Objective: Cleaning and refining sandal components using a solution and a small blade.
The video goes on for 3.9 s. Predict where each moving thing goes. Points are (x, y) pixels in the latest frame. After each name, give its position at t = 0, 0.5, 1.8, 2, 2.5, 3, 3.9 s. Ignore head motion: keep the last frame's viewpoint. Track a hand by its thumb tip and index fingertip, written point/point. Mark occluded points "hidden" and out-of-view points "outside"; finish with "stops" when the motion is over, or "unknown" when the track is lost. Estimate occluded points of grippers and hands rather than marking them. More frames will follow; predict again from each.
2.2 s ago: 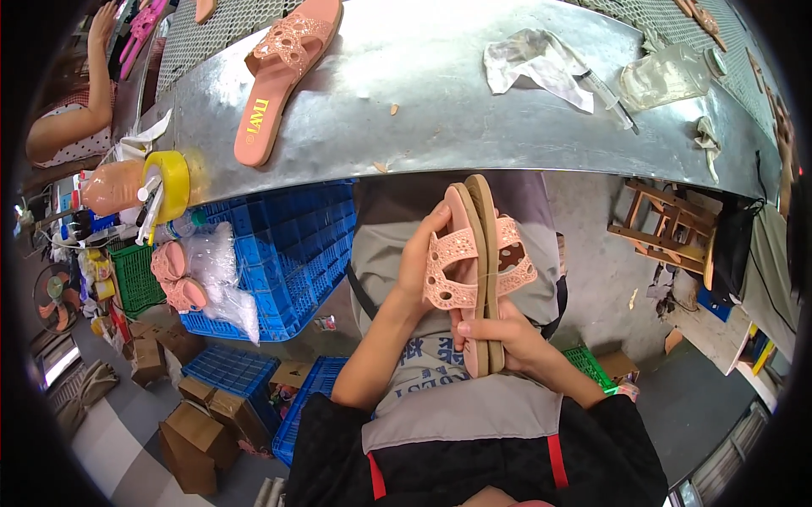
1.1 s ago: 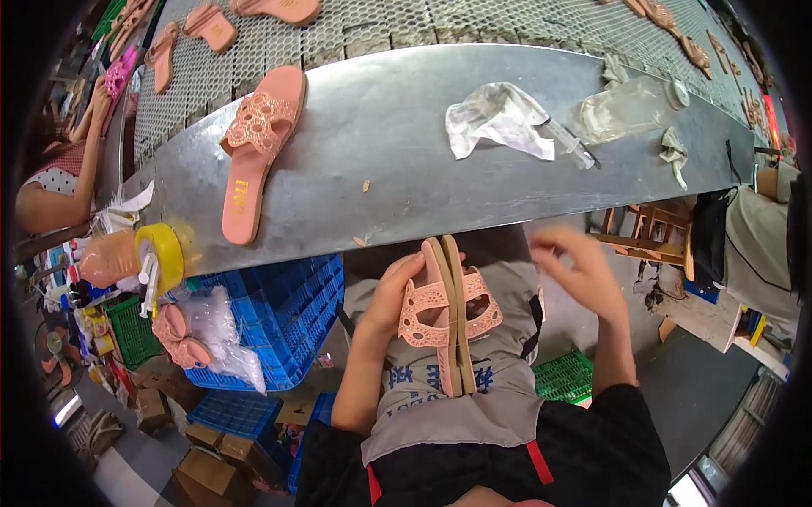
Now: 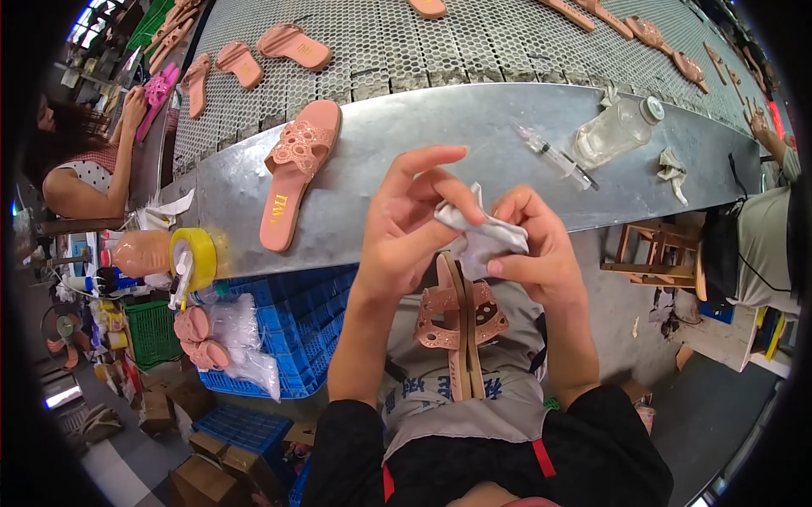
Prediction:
white cloth: (482, 236) (485, 269) (476, 301) (471, 276) (478, 289) (471, 277) (532, 280)
left hand: (464, 226)/(458, 148) (444, 236)/(465, 202) (470, 321)/(442, 265) (473, 327)/(444, 263) (473, 328)/(444, 263) (472, 321)/(438, 263) (446, 308)/(425, 271)
right hand: (491, 270)/(501, 216) (503, 291)/(471, 263) (489, 318)/(466, 286) (487, 298)/(467, 268) (491, 310)/(475, 286) (485, 296)/(469, 277) (526, 277)/(509, 262)

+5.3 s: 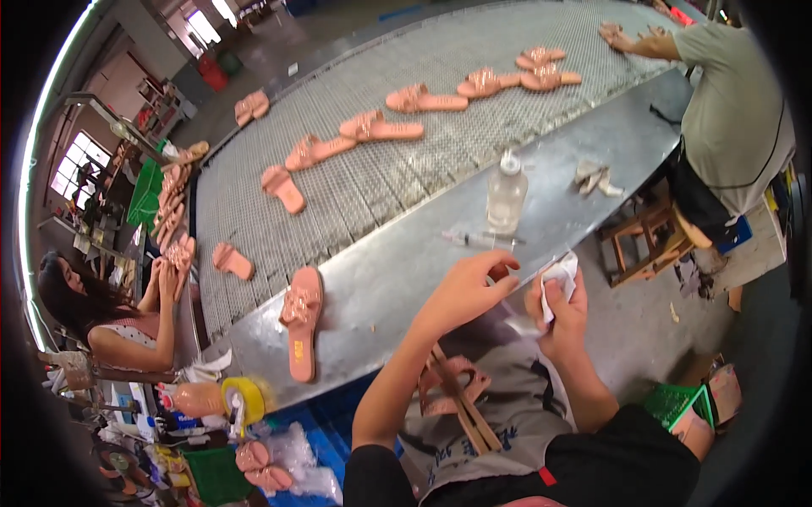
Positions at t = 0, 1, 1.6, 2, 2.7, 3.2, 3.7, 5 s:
white cloth: (558, 281) (587, 278) (588, 293) (586, 290) (572, 296) (468, 356) (438, 340) (471, 360)
clear plastic bottle: (506, 194) (546, 306) (548, 329) (546, 328) (376, 273) stops
left hand: (512, 281)/(512, 267) (548, 335)/(540, 294) (560, 329)/(552, 323) (557, 328)/(548, 322) (410, 288)/(373, 257) (389, 308)/(349, 297) (466, 381)/(427, 358) (474, 383)/(437, 351)
right hand: (553, 283)/(546, 276) (579, 284)/(570, 271) (583, 297)/(575, 283) (581, 295)/(574, 280) (568, 302)/(561, 289) (487, 365)/(469, 358) (460, 350)/(439, 343) (484, 365)/(466, 364)

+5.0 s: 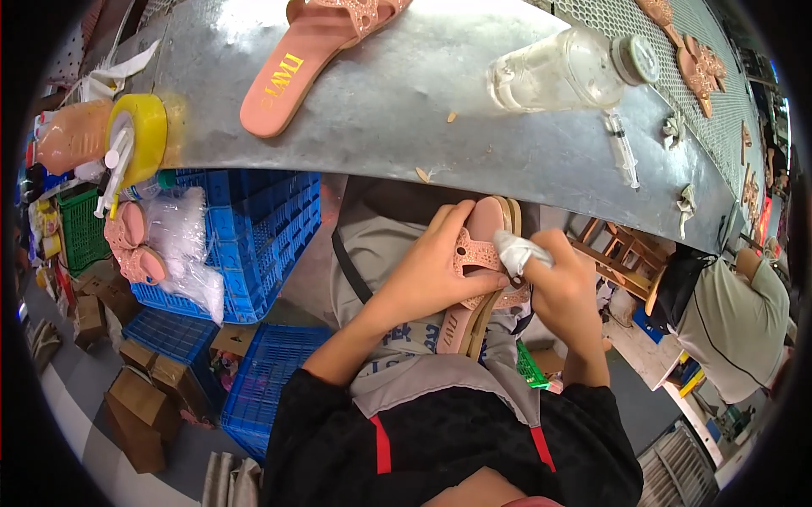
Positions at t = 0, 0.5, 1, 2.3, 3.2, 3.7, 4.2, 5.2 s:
pair of pink sandals: (480, 274) (480, 277) (482, 276) (505, 352) (479, 329) (478, 310) (476, 291) (446, 294)
white cloth: (518, 253) (523, 264) (516, 204) (596, 340) (616, 209) (579, 167) (580, 183) (580, 183)
left hand: (503, 282)/(474, 200) (493, 256)/(479, 206) (495, 248)/(490, 209) (522, 350)/(523, 303) (495, 303)/(505, 225) (483, 231)/(479, 224) (468, 211)/(463, 217) (402, 216)/(411, 228)
right hand: (527, 271)/(512, 255) (530, 284)/(514, 261) (527, 233)/(515, 213) (572, 340)/(572, 315) (603, 202)/(607, 175) (585, 172)/(599, 148) (584, 198)/(608, 172) (470, 350)/(482, 302)

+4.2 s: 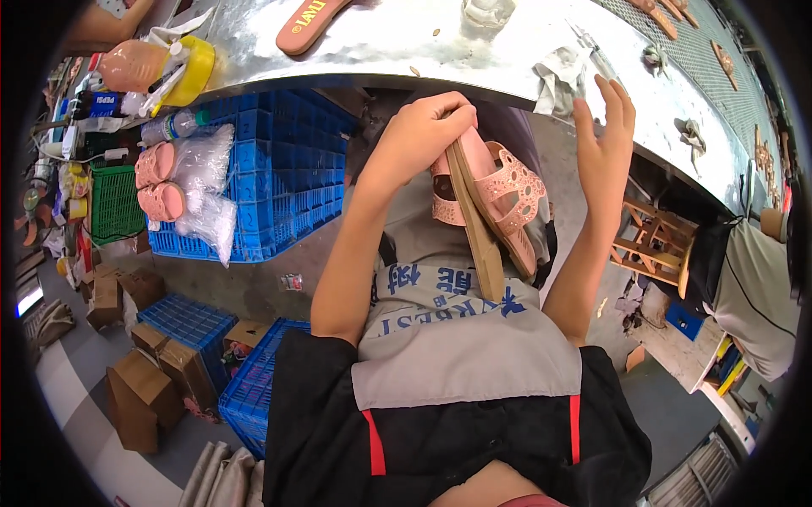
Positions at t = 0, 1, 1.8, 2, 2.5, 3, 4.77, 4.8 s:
pair of pink sandals: (486, 203) (458, 217) (416, 168) (436, 180) (436, 168) (454, 192) (439, 194) (440, 193)
small metal blade: hidden hidden (644, 66) (644, 66) hidden hidden (501, 126) (491, 120)
left hand: (469, 114)/(467, 130) (410, 140)/(420, 155) (353, 56)/(396, 47) (431, 82)/(444, 77) (429, 71)/(452, 72) (462, 101)/(450, 124) (426, 84)/(450, 103) (429, 84)/(453, 103)
right hand: (580, 100)/(598, 80) (485, 279)/(495, 225) (429, 251)/(421, 194) (451, 230)/(430, 199) (452, 205)/(425, 202) (592, 165)/(590, 153) (532, 176)/(521, 150) (517, 178)/(504, 154)

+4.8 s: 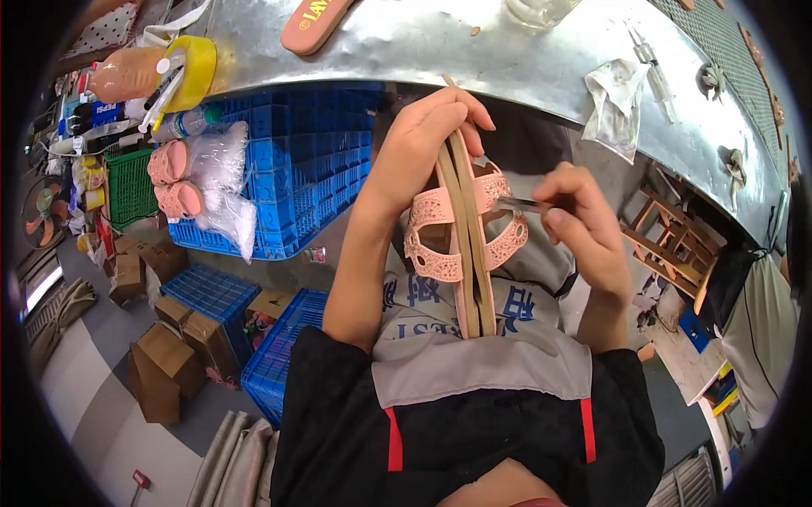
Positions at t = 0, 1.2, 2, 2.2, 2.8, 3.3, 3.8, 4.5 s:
pair of pink sandals: (466, 228) (462, 232) (479, 231) (481, 232) (480, 237) stops
small metal blade: (521, 203) (479, 231) (496, 227) (499, 225) (502, 241) (503, 223) (507, 224) (508, 251)
left hand: (460, 106)/(485, 125) (451, 128)/(463, 160) (480, 125)/(488, 155) (492, 125)/(493, 153) (497, 132)/(502, 157) (491, 131)/(497, 158) (492, 132)/(497, 161) (497, 139)/(496, 168)
right hand: (547, 216)/(536, 190) (499, 242)/(503, 239) (510, 249)/(513, 251) (506, 252)/(511, 258) (506, 274)/(522, 284) (508, 255)/(521, 268) (511, 260)/(521, 274) (507, 287)/(526, 301)

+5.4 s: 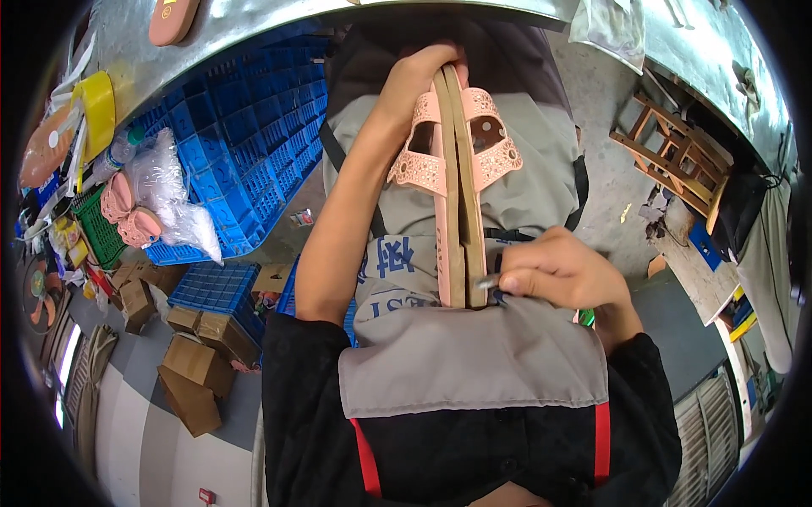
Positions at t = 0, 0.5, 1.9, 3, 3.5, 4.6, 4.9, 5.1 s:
small metal blade: (490, 281) (476, 231) (485, 260) (471, 271) (467, 260) (515, 181) (475, 159) (491, 153)
left hand: (451, 52)/(461, 78) (450, 51)/(460, 76) (440, 37)/(448, 68) (442, 45)/(452, 71) (436, 40)/(447, 66) (425, 35)/(439, 64) (428, 31)/(447, 63) (440, 38)/(452, 78)
right hand: (502, 292)/(520, 294) (490, 241)/(512, 252) (501, 265)/(522, 272) (489, 270)/(504, 281) (488, 258)/(502, 265) (531, 197)/(538, 194) (503, 173)/(506, 164) (515, 165)/(521, 166)

